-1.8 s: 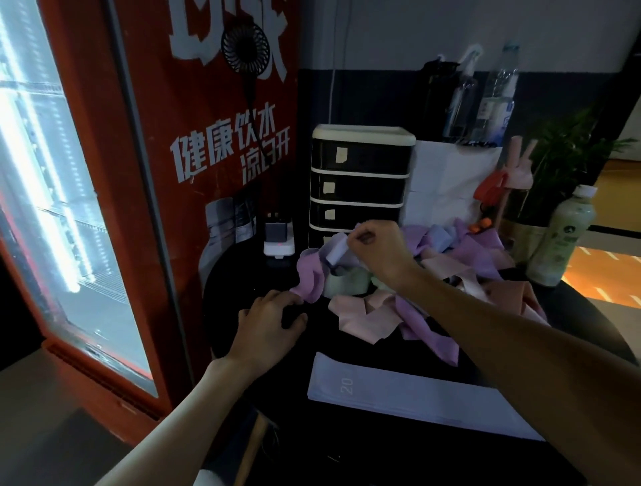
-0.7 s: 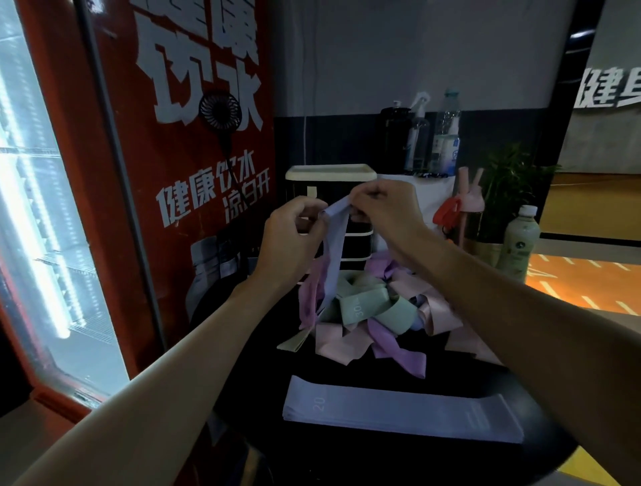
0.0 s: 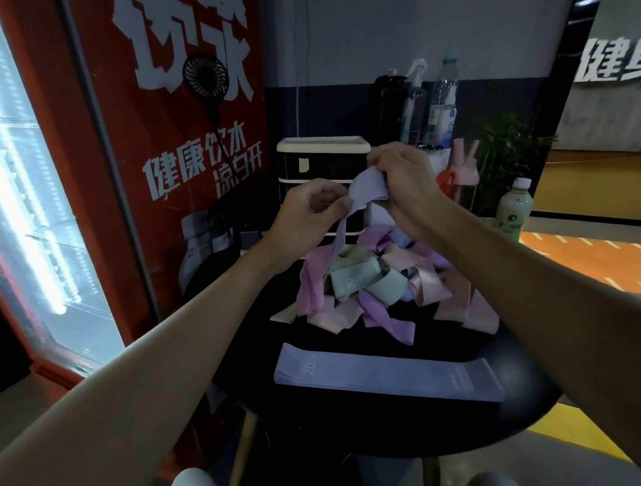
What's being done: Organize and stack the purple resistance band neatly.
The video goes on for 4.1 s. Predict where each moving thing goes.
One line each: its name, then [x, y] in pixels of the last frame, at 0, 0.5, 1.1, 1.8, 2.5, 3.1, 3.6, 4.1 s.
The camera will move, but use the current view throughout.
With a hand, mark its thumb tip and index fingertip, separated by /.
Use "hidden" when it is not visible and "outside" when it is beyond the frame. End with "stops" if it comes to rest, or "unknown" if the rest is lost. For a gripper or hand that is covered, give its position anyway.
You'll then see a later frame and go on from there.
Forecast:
lavender 20 lb resistance band: [351, 208] [351, 229] [367, 238] [378, 245] [399, 249] [398, 235] [377, 253] [361, 249]
green 30 lb resistance band: [357, 277] [357, 277] [357, 277] [356, 266] [355, 260] [362, 285] stops
pinkish-purple resistance band: [314, 281] [314, 281] [314, 281] [314, 281] [330, 319] [301, 318] stops
left hand: [344, 202]/[345, 197] [356, 202]/[354, 202] [354, 167]/[351, 162] [362, 276]/[357, 273] [339, 285]/[344, 289] [331, 237]/[333, 242] [349, 197]/[331, 185] [339, 182]/[341, 185]
right hand: [379, 166]/[368, 164] [391, 168]/[385, 174] [380, 183]/[380, 171] [389, 192]/[390, 198] [417, 204]/[417, 193] [407, 204]/[407, 174] [379, 229]/[374, 196] [357, 250]/[358, 227]

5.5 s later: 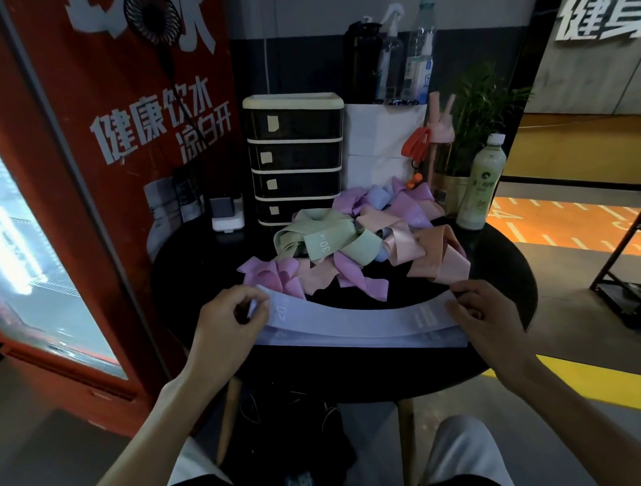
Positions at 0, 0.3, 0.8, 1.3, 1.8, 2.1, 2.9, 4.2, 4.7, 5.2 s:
lavender 20 lb resistance band: [356, 323] [355, 324] [355, 326] [358, 329] [360, 330] [363, 330] [379, 327] [355, 330] stops
lavender 20 lb resistance band: [377, 196] [377, 196] [377, 196] [377, 196] [377, 196] [377, 196] [377, 196] [378, 190] [376, 196] [386, 173]
left hand: [264, 307]/[269, 305] [263, 313]/[269, 310] [261, 317]/[266, 317] [357, 335]/[356, 302] [352, 343]/[357, 318] [357, 346]/[362, 316] [410, 347]/[412, 318] [377, 278]/[367, 246] [372, 281]/[367, 248] [384, 267]/[378, 238]
right hand: [449, 301]/[449, 291] [449, 305]/[449, 293] [448, 311]/[447, 300] [431, 335]/[426, 306] [450, 344]/[445, 309] [455, 349]/[446, 318] [465, 325]/[449, 313] [383, 201]/[384, 191] [382, 197]/[383, 189] [386, 159]/[386, 150]

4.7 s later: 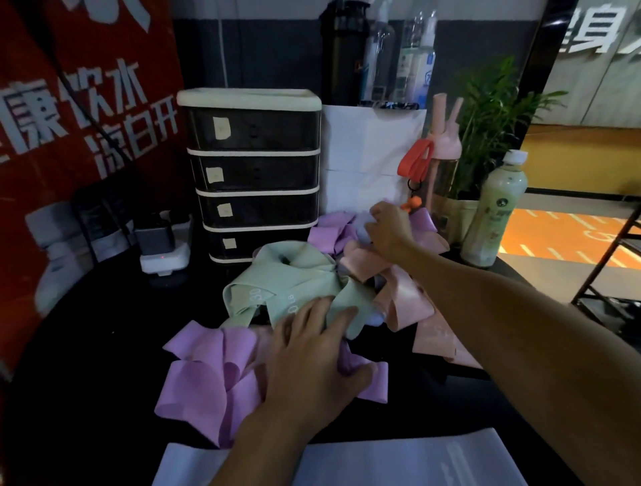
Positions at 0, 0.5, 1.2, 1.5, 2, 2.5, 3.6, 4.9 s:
lavender 20 lb resistance band: [364, 225] [381, 204] [407, 190] [413, 295] [398, 283] [385, 314] [332, 411] outside
left hand: [365, 369]/[355, 309] [385, 353]/[373, 301] [391, 135]/[384, 85] [371, 81]/[399, 50] [397, 46]/[403, 55] [397, 66]/[389, 77] [112, 292]/[114, 305] [175, 480]/[180, 456]
right hand: [371, 226]/[371, 214] [381, 183]/[381, 171] [444, 87]/[427, 87] [451, 100]/[420, 65] [425, 63]/[416, 116] [385, 145]/[381, 126] [533, 465]/[460, 363] [503, 476]/[485, 435]

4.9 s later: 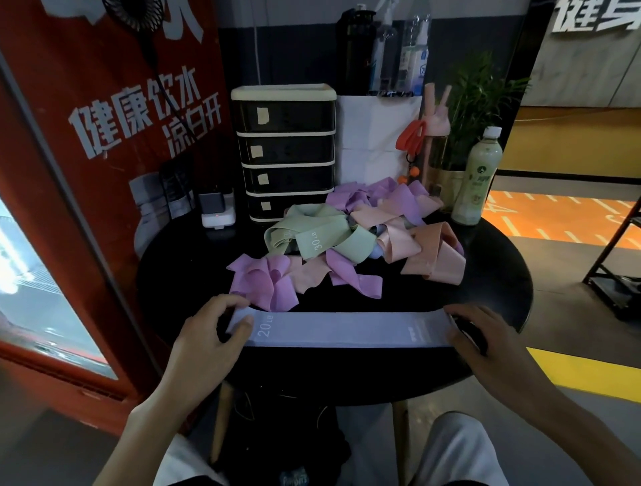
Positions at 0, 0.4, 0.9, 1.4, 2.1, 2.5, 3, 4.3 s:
lavender 20 lb resistance band: [343, 329] [345, 330] [347, 332] [361, 327] [350, 328] stops
lavender 20 lb resistance band: [376, 251] [376, 251] [376, 251] [376, 251] [378, 245] [379, 236] [393, 209] [395, 193]
green 30 lb resistance band: [322, 236] [322, 236] [322, 236] [322, 236] [322, 236] [322, 236] [368, 221] [376, 249]
left hand: [249, 320]/[251, 306] [261, 324]/[258, 318] [270, 326]/[266, 321] [374, 320]/[366, 312] [372, 320]/[366, 315] [372, 320]/[365, 315] [367, 316]/[366, 312] [398, 210]/[377, 171]
right hand: [451, 335]/[442, 313] [451, 329]/[443, 309] [447, 335]/[435, 314] [442, 313]/[434, 294] [372, 254]/[379, 241] [380, 238]/[382, 243] [387, 182]/[383, 182] [405, 148]/[427, 173]

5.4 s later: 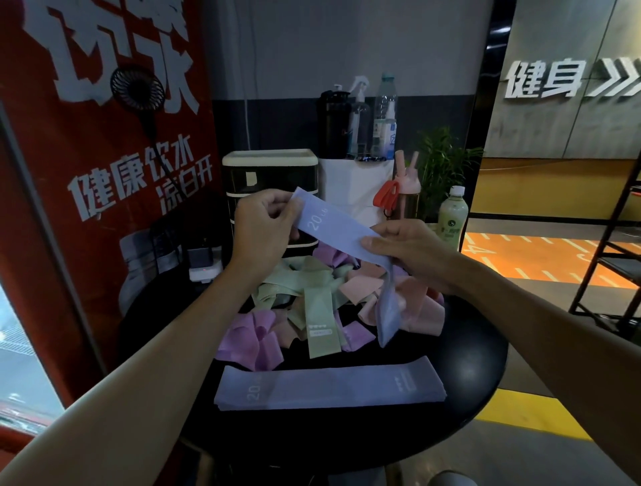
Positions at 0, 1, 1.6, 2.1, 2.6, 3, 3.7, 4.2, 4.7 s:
lavender 20 lb resistance band: [356, 240] [323, 322] [330, 383] [329, 386] [329, 388] [330, 387] [338, 388] stops
left hand: [297, 197]/[301, 199] [216, 301]/[214, 313] [232, 360]/[230, 359] [231, 371]/[232, 363] [244, 406]/[243, 384] [242, 409]/[245, 383] [354, 345]/[347, 329] [356, 356]/[344, 324] [354, 357]/[342, 324]
right hand: [363, 243]/[360, 248] [415, 319]/[414, 307] [423, 351]/[423, 346] [419, 357]/[417, 348] [428, 394]/[416, 364] [427, 393]/[419, 369] [420, 391]/[410, 376] [354, 276]/[353, 281] [354, 272]/[358, 277]

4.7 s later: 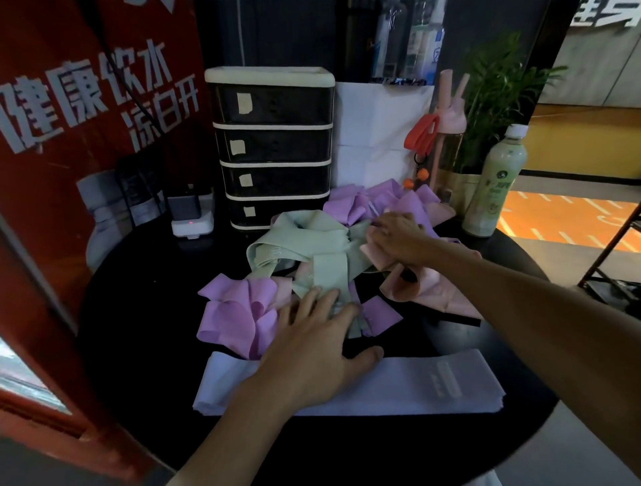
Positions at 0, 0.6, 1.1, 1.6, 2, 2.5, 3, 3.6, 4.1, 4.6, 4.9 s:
lavender 20 lb resistance band: hidden [408, 173] [409, 151] [356, 207] [361, 211] [361, 217] [324, 204] [349, 347] [351, 381] stops
left hand: [377, 346]/[360, 300] [372, 340]/[359, 302] [357, 274]/[363, 268] [358, 118]/[345, 82] [363, 77]/[361, 74] [341, 36]/[341, 36] [205, 65]/[203, 69] [210, 298]/[200, 315] [222, 352]/[210, 363] [224, 361]/[212, 372] [225, 365]/[209, 368]
right hand: [374, 232]/[377, 238] [413, 175]/[410, 187] [463, 63]/[418, 98] [466, 32]/[396, 96] [409, 101]/[411, 91] [339, 182]/[353, 131] [383, 260]/[374, 219] [475, 334]/[485, 314] [474, 348]/[476, 347] [476, 354]/[476, 352] [470, 359]/[470, 358]

